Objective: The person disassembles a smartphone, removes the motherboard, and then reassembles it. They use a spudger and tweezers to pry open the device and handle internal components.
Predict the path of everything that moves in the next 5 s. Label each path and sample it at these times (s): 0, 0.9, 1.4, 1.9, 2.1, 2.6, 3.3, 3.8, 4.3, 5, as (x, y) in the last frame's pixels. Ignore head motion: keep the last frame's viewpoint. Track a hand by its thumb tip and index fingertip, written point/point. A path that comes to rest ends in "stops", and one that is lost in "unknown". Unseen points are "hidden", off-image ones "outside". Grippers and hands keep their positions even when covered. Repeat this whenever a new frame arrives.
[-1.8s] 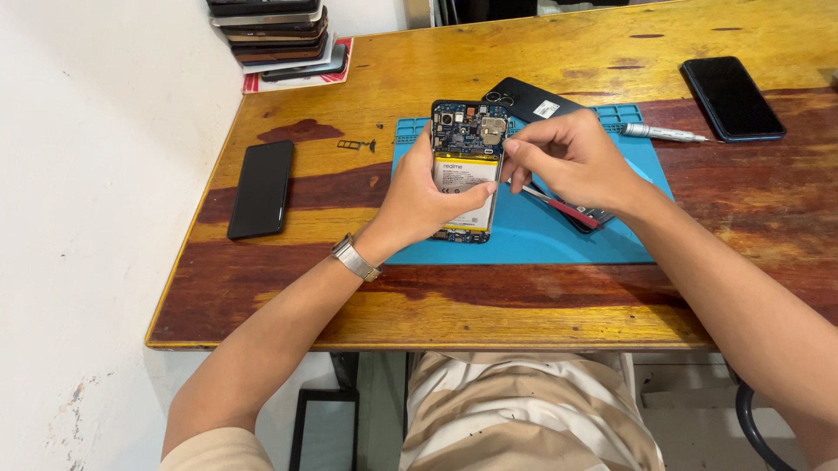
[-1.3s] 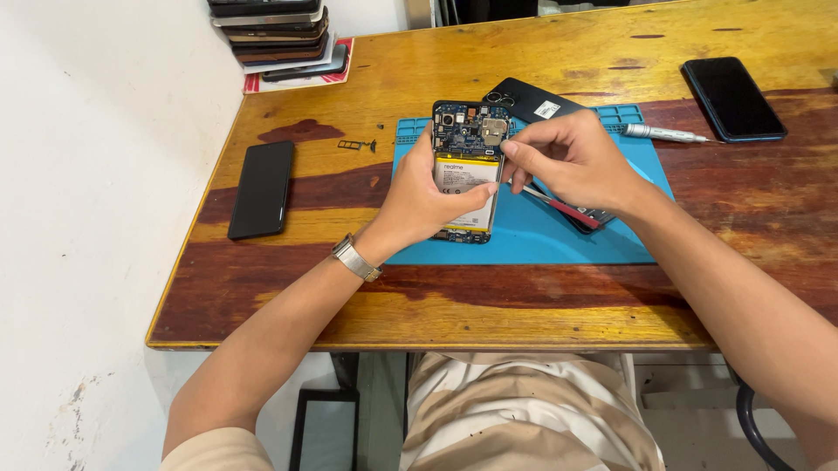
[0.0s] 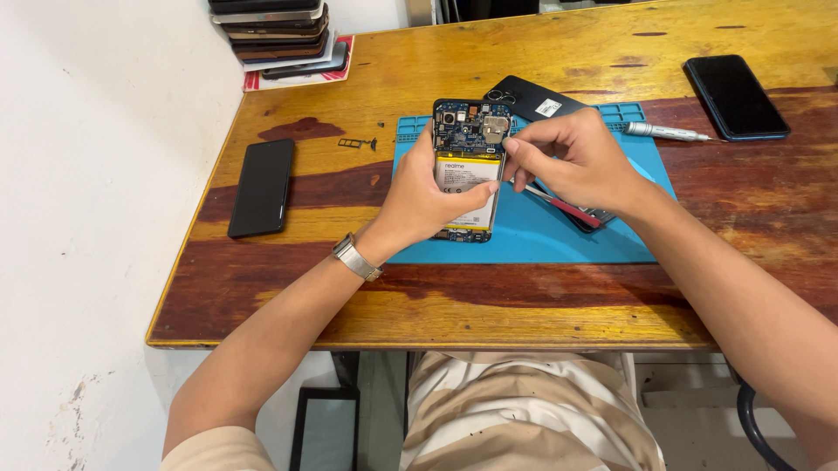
left hand: (494, 188)/(477, 133) (496, 189)/(479, 128) (496, 190)/(479, 132) (498, 190)/(481, 133) (499, 191)/(482, 133) (497, 191)/(480, 131) (494, 182)/(480, 127) (483, 158)/(477, 128) (487, 165)/(477, 142) (488, 164)/(475, 134)
right hand: (510, 147)/(505, 168) (512, 150)/(510, 167) (512, 146)/(507, 164) (514, 145)/(512, 167) (517, 145)/(515, 167) (515, 161)/(514, 169) (505, 168)/(511, 176) (501, 166)/(487, 158) (501, 173)/(485, 162) (503, 168)/(511, 183)

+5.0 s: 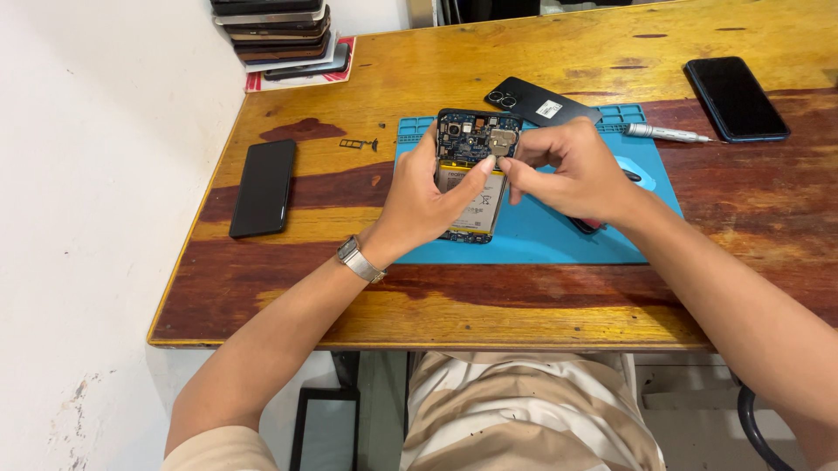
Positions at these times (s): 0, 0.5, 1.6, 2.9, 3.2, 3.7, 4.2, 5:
left hand: (489, 164)/(476, 134) (480, 157)/(471, 123) (481, 162)/(476, 128) (466, 149)/(475, 133) (465, 150)/(473, 133) (474, 155)/(474, 139) (469, 153)/(475, 142) (479, 161)/(473, 149)
right hand: (503, 168)/(511, 183) (503, 161)/(505, 176) (496, 164)/(494, 170) (499, 164)/(489, 165) (499, 164)/(496, 174) (502, 166)/(512, 183) (502, 163)/(519, 181) (501, 159)/(501, 143)

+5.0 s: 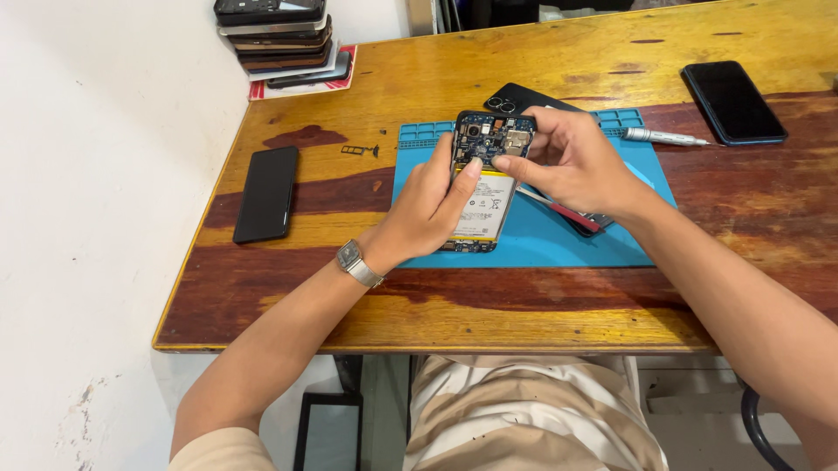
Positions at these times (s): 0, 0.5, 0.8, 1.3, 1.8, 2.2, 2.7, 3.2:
left hand: (477, 167)/(472, 156) (480, 167)/(480, 150) (487, 183)/(480, 155) (498, 200)/(483, 151) (497, 202)/(481, 150) (498, 198)/(490, 150) (480, 172)/(478, 161) (498, 154)/(505, 127)
right hand: (499, 165)/(499, 150) (505, 163)/(497, 158) (503, 167)/(498, 163) (493, 172)/(489, 163) (494, 173)/(488, 157) (494, 168)/(489, 159) (494, 172)/(490, 162) (503, 166)/(497, 159)

